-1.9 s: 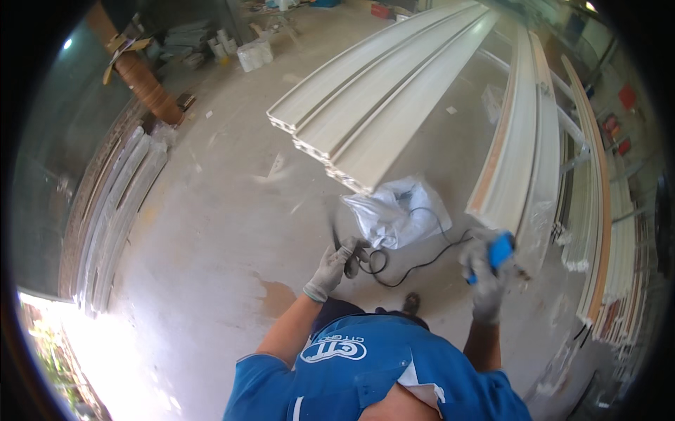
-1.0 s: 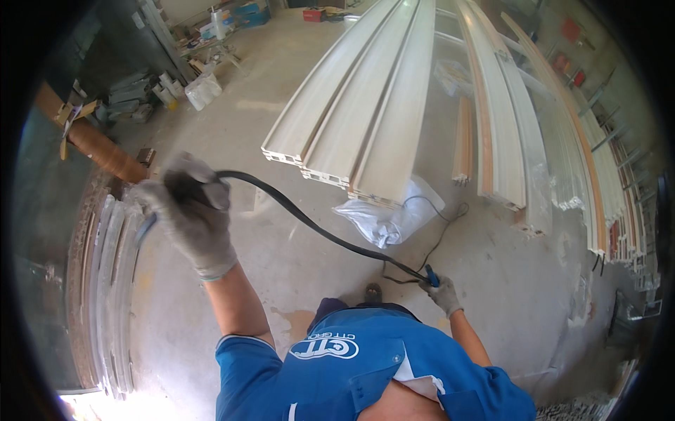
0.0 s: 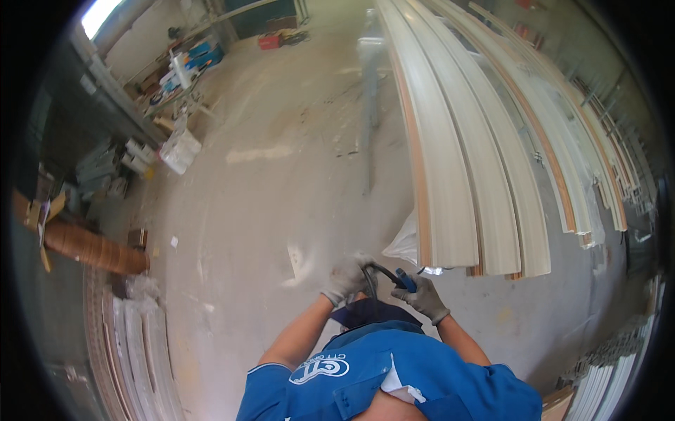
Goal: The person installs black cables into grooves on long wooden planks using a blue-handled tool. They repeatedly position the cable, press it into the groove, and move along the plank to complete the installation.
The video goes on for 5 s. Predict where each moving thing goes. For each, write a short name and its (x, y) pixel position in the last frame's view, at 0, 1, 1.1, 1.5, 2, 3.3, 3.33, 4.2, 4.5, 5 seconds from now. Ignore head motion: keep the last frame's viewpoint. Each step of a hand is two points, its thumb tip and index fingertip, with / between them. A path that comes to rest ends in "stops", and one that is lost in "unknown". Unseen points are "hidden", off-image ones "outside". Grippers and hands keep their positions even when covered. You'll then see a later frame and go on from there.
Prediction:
black rubber cable: (382, 270) (326, 46) (323, 34) (327, 12) (389, 39) (384, 33) stops
blue utility knife: (406, 280) (378, 178) (380, 155) (400, 77) (404, 45) (399, 30) stops
long white plank: (501, 132) (501, 132) (501, 132) (501, 132) (501, 132) (501, 132) (501, 132) (461, 61) (463, 67) (465, 61)
left hand: (374, 271)/(374, 264) (324, 12)/(328, 9) (327, 2)/outside outside (375, 49)/(378, 43) (371, 36)/(375, 38) (372, 34)/(376, 35) (453, 45)/(458, 53) (451, 46)/(454, 54) (468, 57)/(470, 60)
right hand: (394, 292)/(400, 287) (368, 174)/(371, 183) (368, 152)/(371, 160) (388, 74)/(392, 82) (397, 47)/(402, 52) (455, 56)/(469, 64) (463, 63)/(478, 71) (500, 113)/(506, 121) (495, 118)/(504, 136) (500, 113)/(505, 136)

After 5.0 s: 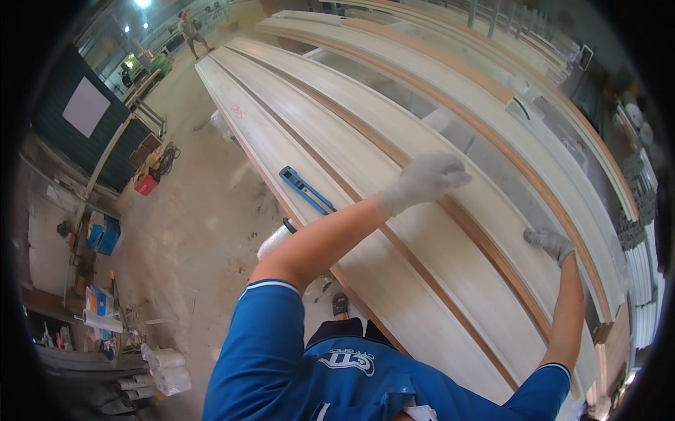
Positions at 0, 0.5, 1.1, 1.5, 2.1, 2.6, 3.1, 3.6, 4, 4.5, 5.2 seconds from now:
long white plank: (432, 147) (432, 152) (448, 142) (446, 145) (460, 135) (465, 131) (465, 130) (378, 82) stops
long white plank: (369, 171) (369, 171) (369, 171) (369, 171) (369, 171) (369, 171) (369, 171) (402, 207) (383, 160) (380, 154) (428, 113)
left hand: (468, 181)/(462, 170) (472, 221)/(483, 180) (470, 209)/(503, 171) (462, 213)/(500, 183) (478, 196)/(503, 170) (481, 195)/(500, 167) (485, 193)/(504, 171) (455, 156)/(448, 130) (328, 140)/(319, 144) (300, 119)/(339, 113) (407, 81)/(418, 63)
right hand: (525, 234)/(526, 242) (528, 257)/(527, 257) (540, 221)/(544, 221) (537, 238)/(541, 248) (551, 216)/(555, 222) (555, 220)/(561, 231) (541, 261)/(552, 220) (470, 271)/(483, 257) (505, 260)/(512, 250) (532, 330)/(555, 299) (563, 363)/(581, 359)

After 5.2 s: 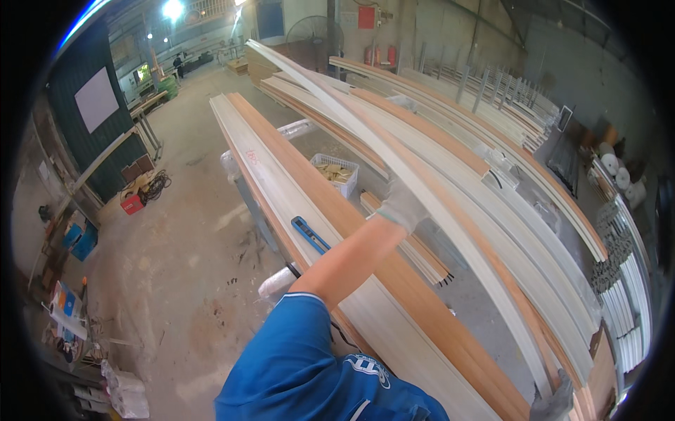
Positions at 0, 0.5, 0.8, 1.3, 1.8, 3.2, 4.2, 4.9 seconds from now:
long white plank: (422, 184) (455, 188) (459, 198) (465, 203) (461, 197) (473, 202) stops
long wood-grain plank: (406, 284) (406, 284) (406, 284) (406, 284) (406, 284) (384, 230) (447, 201) (483, 191)
left hand: (411, 158)/(419, 144) (439, 161)/(461, 166) (440, 175)/(459, 173) (413, 177)/(417, 188) (349, 150)/(358, 158) (340, 185)/(339, 189) (396, 151)/(394, 157) (432, 144)/(425, 150)
right hand: (543, 385)/(560, 376) (568, 375)/(587, 368) (571, 367)/(590, 350) (561, 293)/(572, 272) (552, 276)/(559, 253) (470, 310)/(470, 316) (544, 289)/(547, 298) (550, 248)/(553, 248)

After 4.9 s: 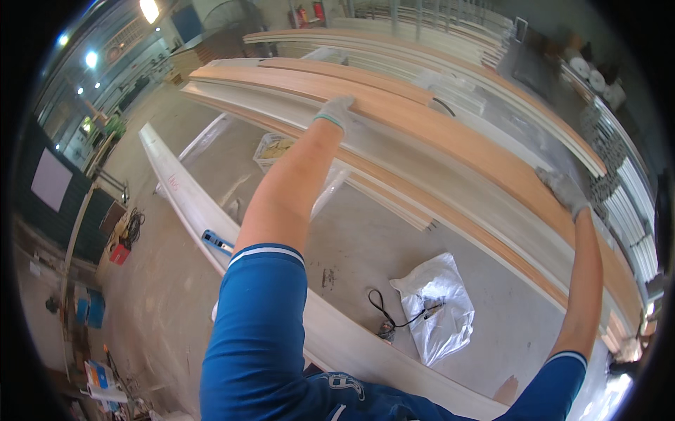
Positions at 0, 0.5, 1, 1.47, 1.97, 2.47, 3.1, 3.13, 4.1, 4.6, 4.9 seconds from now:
long wood-grain plank: (432, 126) (442, 130) (414, 111) (369, 95) (326, 84) (290, 78) stops
long white and wood-grain plank with red writing: (322, 332) (322, 332) (322, 332) (322, 332) (282, 216) (246, 219) (291, 182) (290, 182) (243, 215) (318, 174) (318, 174)
long wood-grain plank: hidden hidden hidden (253, 273) (257, 240) (221, 236) (260, 197) (260, 196) hidden hidden hidden
pair of short wood-grain planks with black seal: (353, 75) (353, 75) (353, 75) (353, 75) (353, 75) (353, 75) (353, 75) (353, 75) (378, 99) (384, 69) (342, 39)
left hand: (350, 91)/(348, 100) (358, 93)/(353, 96) (368, 87)/(352, 88) (164, 218)/(174, 213) (167, 232)/(186, 232) (175, 178)/(187, 175) (206, 144)/(213, 141) (206, 146)/(213, 143) (221, 149)/(221, 139) (278, 75)/(293, 83) (289, 42)/(311, 46)
right hand: (535, 178)/(539, 175) (536, 169)/(551, 161) (501, 177)/(500, 145) (349, 340)/(376, 311) (378, 356)/(353, 331) (360, 349)/(385, 346) (377, 276)/(400, 274) (379, 280)/(403, 280) (477, 124)/(498, 138) (506, 83)/(512, 83) unknown

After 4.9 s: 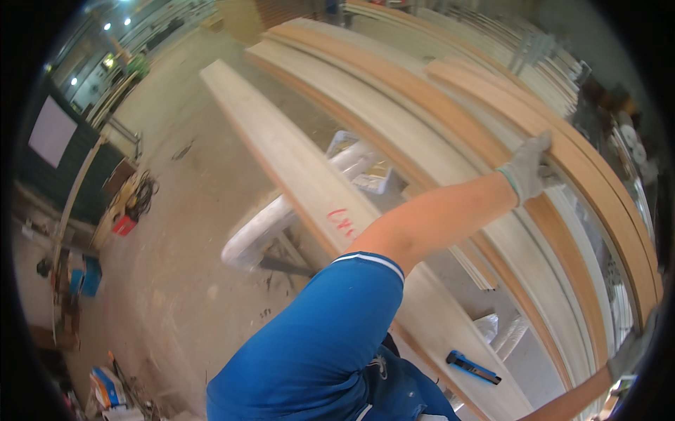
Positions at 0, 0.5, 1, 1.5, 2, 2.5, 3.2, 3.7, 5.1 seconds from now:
blue utility knife: (474, 367) (474, 367) (474, 367) (474, 367) (474, 367) (538, 349) (509, 341) (481, 403) (431, 420)
long white and wood-grain plank with red writing: (411, 289) (411, 289) (411, 289) (411, 289) (411, 289) (389, 254) (406, 257) (383, 270) (349, 314)
pair of short wood-grain planks with black seal: (580, 158) (392, 356) (369, 343) (371, 341) (342, 319) stops
left hand: (548, 127)/(550, 139) (307, 307)/(293, 257) (281, 264)/(294, 255) (282, 260)/(294, 253) (261, 327)/(281, 310) (413, 249)/(412, 224) (389, 253)/(402, 219) (360, 259)/(381, 236) (322, 280)/(348, 276)

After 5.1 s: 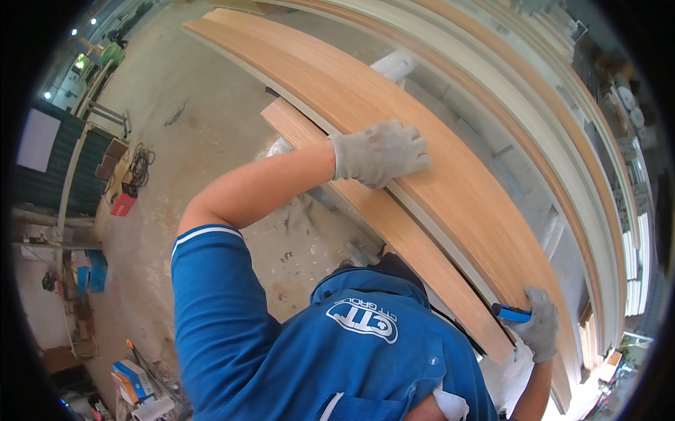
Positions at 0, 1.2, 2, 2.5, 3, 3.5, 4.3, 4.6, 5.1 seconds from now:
black rubber cable: hidden hidden hidden hidden hidden hidden (466, 335) (465, 356) (487, 363)
blue utility knife: (512, 314) (469, 341) (518, 304) (491, 297) (485, 296) (535, 293) (477, 361) (482, 395) (519, 404)
long white and wood-grain plank with red writing: (427, 195) (439, 265) (439, 287) (438, 307) (437, 300) (432, 290) (471, 292) (429, 249) (427, 246)
left hand: (386, 170)/(414, 162) (363, 214)/(386, 186) (407, 200)/(388, 174) (403, 191)/(383, 173) (404, 194)/(382, 172) (421, 214)/(404, 192) (472, 270)/(454, 237) (485, 295)/(477, 273) (513, 359)/(512, 337)
right hand: (506, 324)/(530, 290) (475, 342)/(497, 319) (506, 311)/(515, 301) (487, 309)/(487, 303) (482, 308)/(488, 305) (525, 298)/(532, 291) (469, 356)/(481, 349) (473, 386)/(475, 386) (507, 386)/(510, 382)

